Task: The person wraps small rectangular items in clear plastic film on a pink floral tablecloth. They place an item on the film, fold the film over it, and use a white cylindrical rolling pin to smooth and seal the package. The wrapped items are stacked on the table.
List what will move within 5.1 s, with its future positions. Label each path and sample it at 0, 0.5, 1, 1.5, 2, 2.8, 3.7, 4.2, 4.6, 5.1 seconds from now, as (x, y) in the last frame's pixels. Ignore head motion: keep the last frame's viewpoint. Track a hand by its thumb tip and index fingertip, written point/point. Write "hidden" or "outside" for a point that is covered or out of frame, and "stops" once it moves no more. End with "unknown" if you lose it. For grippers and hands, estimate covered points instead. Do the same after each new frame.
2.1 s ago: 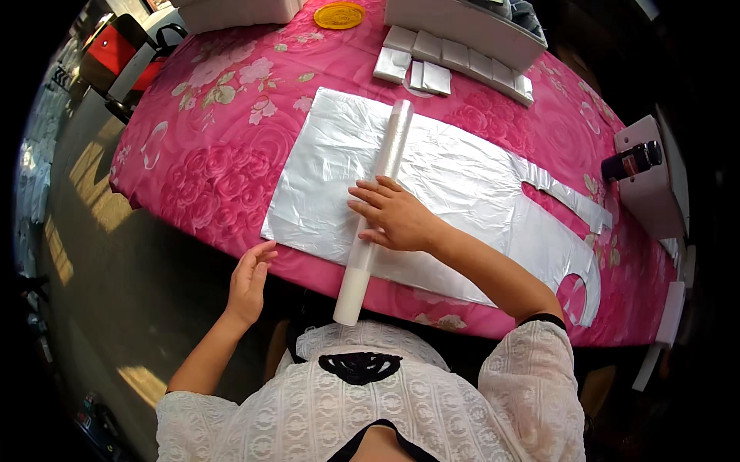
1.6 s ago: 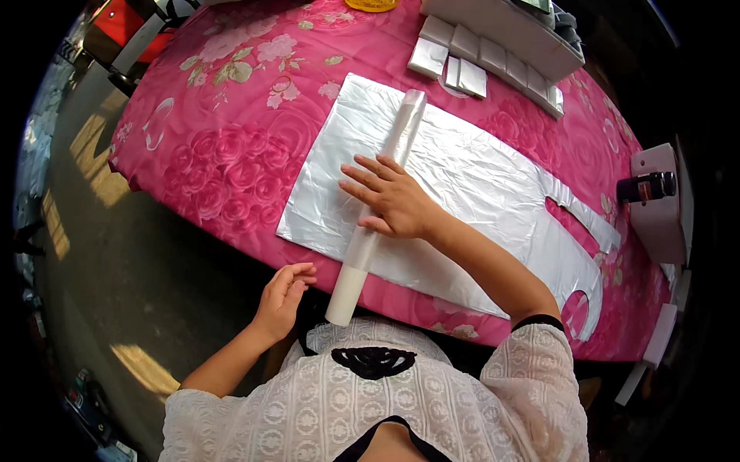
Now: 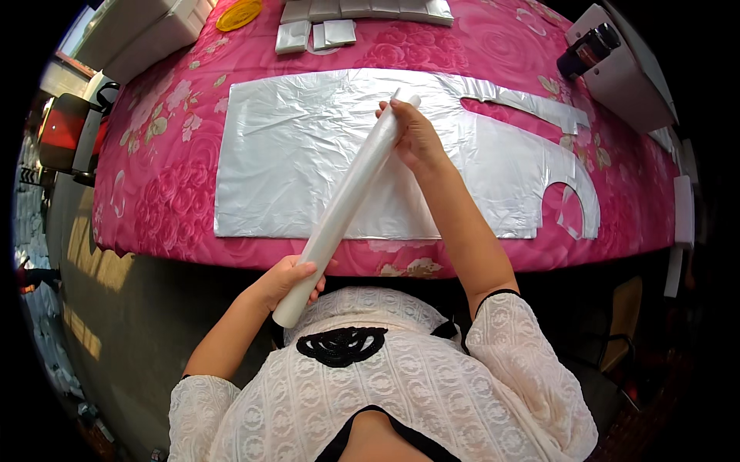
white cylindrical rolling pin: (345, 208) (336, 231) (328, 274) (393, 205) (408, 183) (517, 140) (442, 115) (393, 144) (392, 116) (392, 116)
thin white plastic apron: (360, 181) (353, 200) (466, 146) (408, 172) (409, 153) (406, 162) (396, 185) (394, 191) (395, 199) (394, 226)
left hand: (315, 264)/(332, 267) (317, 287)/(328, 288) (287, 323)/(293, 316) (349, 216)/(357, 183) (406, 279)/(419, 226) (405, 259)/(414, 204) (394, 273)/(416, 237) (392, 270)/(414, 243) (384, 280)/(405, 260) (388, 279)/(403, 267)
right hand: (392, 102)/(390, 98) (390, 127)/(390, 132) (517, 94)/(516, 97) (430, 92)/(430, 93) (431, 87)/(442, 76) (514, 158)/(523, 140) (452, 132)/(450, 109) (414, 151)/(398, 129) (412, 164)/(407, 120) (414, 248)/(389, 223)

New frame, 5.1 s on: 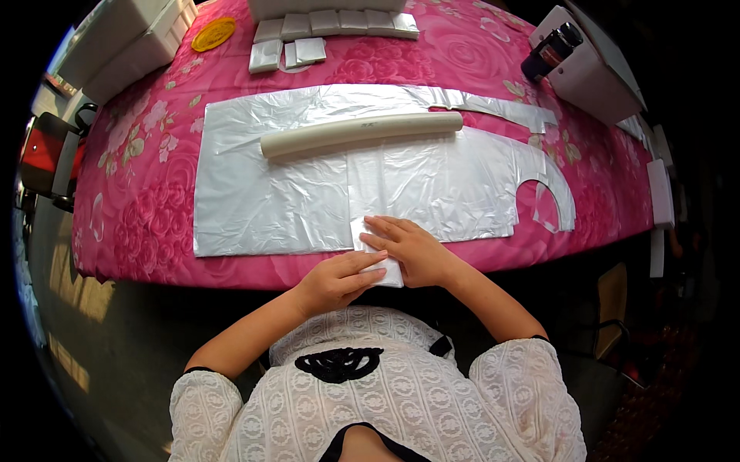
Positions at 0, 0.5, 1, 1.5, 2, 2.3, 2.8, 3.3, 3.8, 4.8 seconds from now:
thin white plastic apron: (372, 237) (374, 252) (369, 209) (366, 178) (365, 179) (367, 179) (377, 247) (363, 202) (367, 196) (365, 201)
left hand: (371, 289)/(385, 276) (351, 258)/(366, 226) (348, 222)/(347, 188) (376, 249)/(363, 203) (363, 232)/(361, 205) (351, 221)/(356, 212) (351, 267)/(368, 245) (351, 217)/(342, 192) (358, 215)/(360, 183) (357, 247)/(339, 206)
right hand: (393, 257)/(367, 234) (383, 241)/(370, 222) (385, 203)/(383, 206) (379, 195)/(385, 204) (382, 207)/(369, 184) (385, 197)/(371, 181) (389, 240)/(378, 234) (381, 205)/(382, 207) (382, 198)/(388, 213) (363, 208)/(364, 182)

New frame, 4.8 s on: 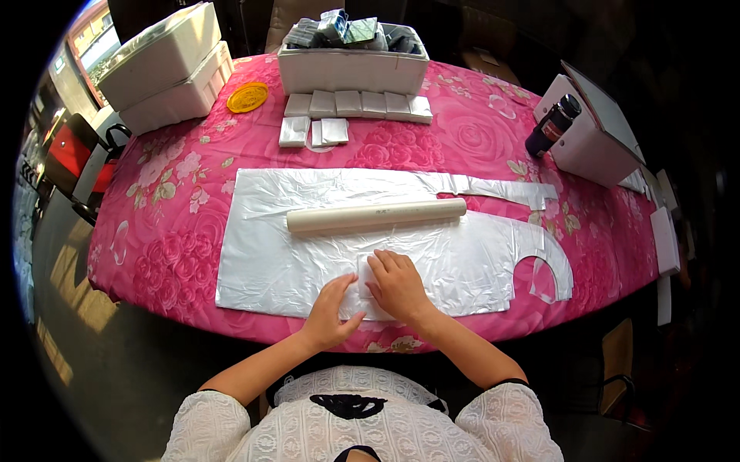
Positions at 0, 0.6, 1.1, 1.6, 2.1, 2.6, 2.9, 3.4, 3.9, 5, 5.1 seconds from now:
white cylindrical rolling pin: (377, 215) (377, 215) (377, 215) (377, 215) (396, 244) (392, 269) (404, 268) (414, 267) (411, 266) (428, 268) (430, 269)
thin white plastic apron: (372, 278) (307, 349) (343, 125) (333, 133) stops
thin white plastic apron: (387, 241) (387, 241) (387, 241) (387, 241) (387, 241) (387, 241) (440, 254) (455, 262) (363, 257) (364, 249) (363, 249)
left hand: (363, 317)/(349, 280) (296, 366)/(297, 356) (299, 316)/(292, 281) (304, 323)/(298, 290) (346, 314)/(349, 278) (389, 282)/(384, 242) (399, 292)/(403, 253) (432, 282)/(428, 265) (273, 257)/(277, 261) (410, 265)/(410, 234) (409, 267)/(408, 235)
right hand: (370, 283)/(373, 260) (303, 361)/(296, 346) (349, 135)/(352, 137) (336, 138)/(349, 133) (427, 267)/(431, 249) (483, 253)/(487, 233) (547, 250)/(549, 244) (461, 278)/(465, 272) (412, 345)/(436, 334) (427, 338)/(438, 347) (432, 303)/(441, 322)

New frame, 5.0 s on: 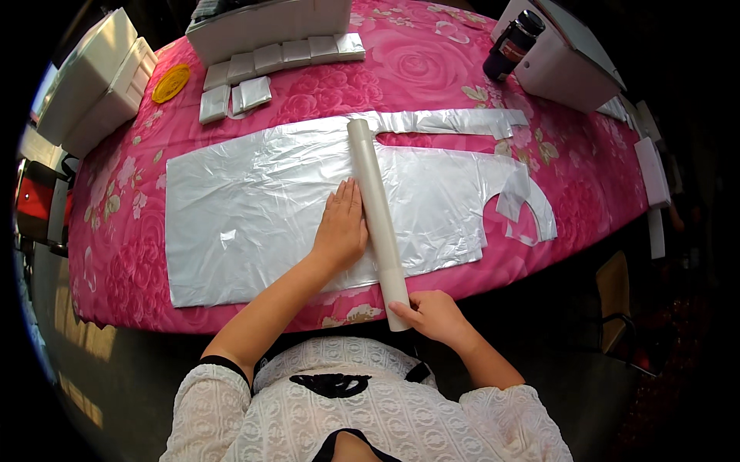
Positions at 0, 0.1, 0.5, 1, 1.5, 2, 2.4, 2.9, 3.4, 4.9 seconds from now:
white cylindrical rolling pin: (378, 223) (378, 224) (378, 220) (378, 220) (378, 220) (378, 220) (378, 220) (381, 219) (369, 225) (198, 259)
thin white plastic apron: (301, 214) (299, 215) (299, 211) (299, 216) (297, 208) (292, 197) (295, 199) (282, 198) (285, 204) (227, 213)
left hand: (361, 221)/(355, 185) (361, 222)/(354, 187) (363, 224)/(356, 188) (360, 225)/(353, 188) (342, 207)/(337, 179) (235, 215)/(258, 217) (222, 228)/(225, 214) (183, 206)/(183, 194) (265, 237)/(265, 214) (225, 342)/(227, 333)
right hand: (390, 302)/(408, 308) (389, 262)/(407, 280) (368, 119)/(364, 132) (516, 95)/(508, 92) (467, 57)/(457, 41) (225, 305)/(182, 272) (300, 284)/(271, 238) (372, 259)/(368, 221) (372, 272)/(361, 235) (197, 278)/(177, 252)

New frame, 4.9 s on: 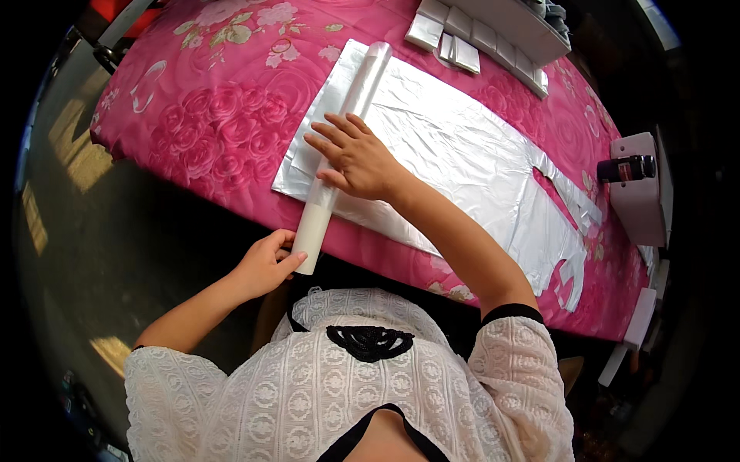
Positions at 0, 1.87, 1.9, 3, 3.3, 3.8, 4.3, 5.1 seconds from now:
white cylindrical rolling pin: (335, 156) (403, 236) (398, 240) (361, 268) (436, 210) (461, 208) (540, 205) (481, 142)
thin white plastic apron: (347, 125) (441, 219) (439, 221) (501, 212) (453, 197) (469, 191) (458, 205) (448, 210)
left hand: (303, 255)/(301, 243) (378, 272)/(369, 279) (376, 275)/(367, 279) (320, 298)/(324, 280) (412, 216)/(433, 188) (417, 295)/(444, 246) (417, 296)/(445, 253) (414, 287)/(443, 270)
right hand: (320, 173)/(311, 132) (509, 167)/(507, 163) (509, 169)/(505, 166) (554, 193)/(550, 196) (514, 161)/(510, 162) (512, 154)/(515, 146) (535, 224)/(547, 205) (496, 157)/(495, 134)

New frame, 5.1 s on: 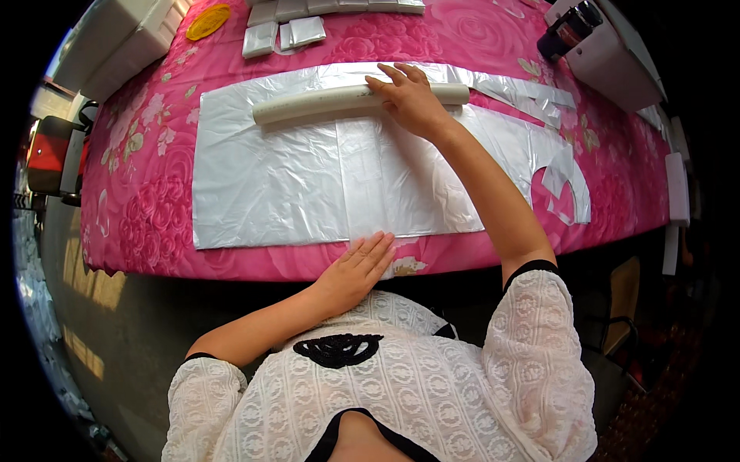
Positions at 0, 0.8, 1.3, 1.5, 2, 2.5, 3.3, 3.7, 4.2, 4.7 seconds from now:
thin white plastic apron: (364, 185) (371, 227) (380, 234) (377, 236) (374, 237) (362, 159) (358, 149) (361, 157) (371, 212) (361, 177)
left hand: (368, 276)/(387, 247) (356, 272)/(369, 256) (351, 225)/(361, 197) (338, 221)/(357, 197) (347, 219)/(360, 201) (338, 182)/(336, 161) (379, 231)/(359, 180) (350, 202)/(352, 193) (351, 248)/(363, 216) (349, 191)/(332, 163)
right hand: (387, 103)/(367, 83) (388, 220)/(365, 202) (387, 212)/(370, 199) (384, 213)/(368, 202) (388, 211)/(373, 200) (380, 175)/(382, 184) (375, 186)/(373, 158) (383, 177)/(366, 159) (392, 217)/(376, 209) (376, 177)/(385, 185)

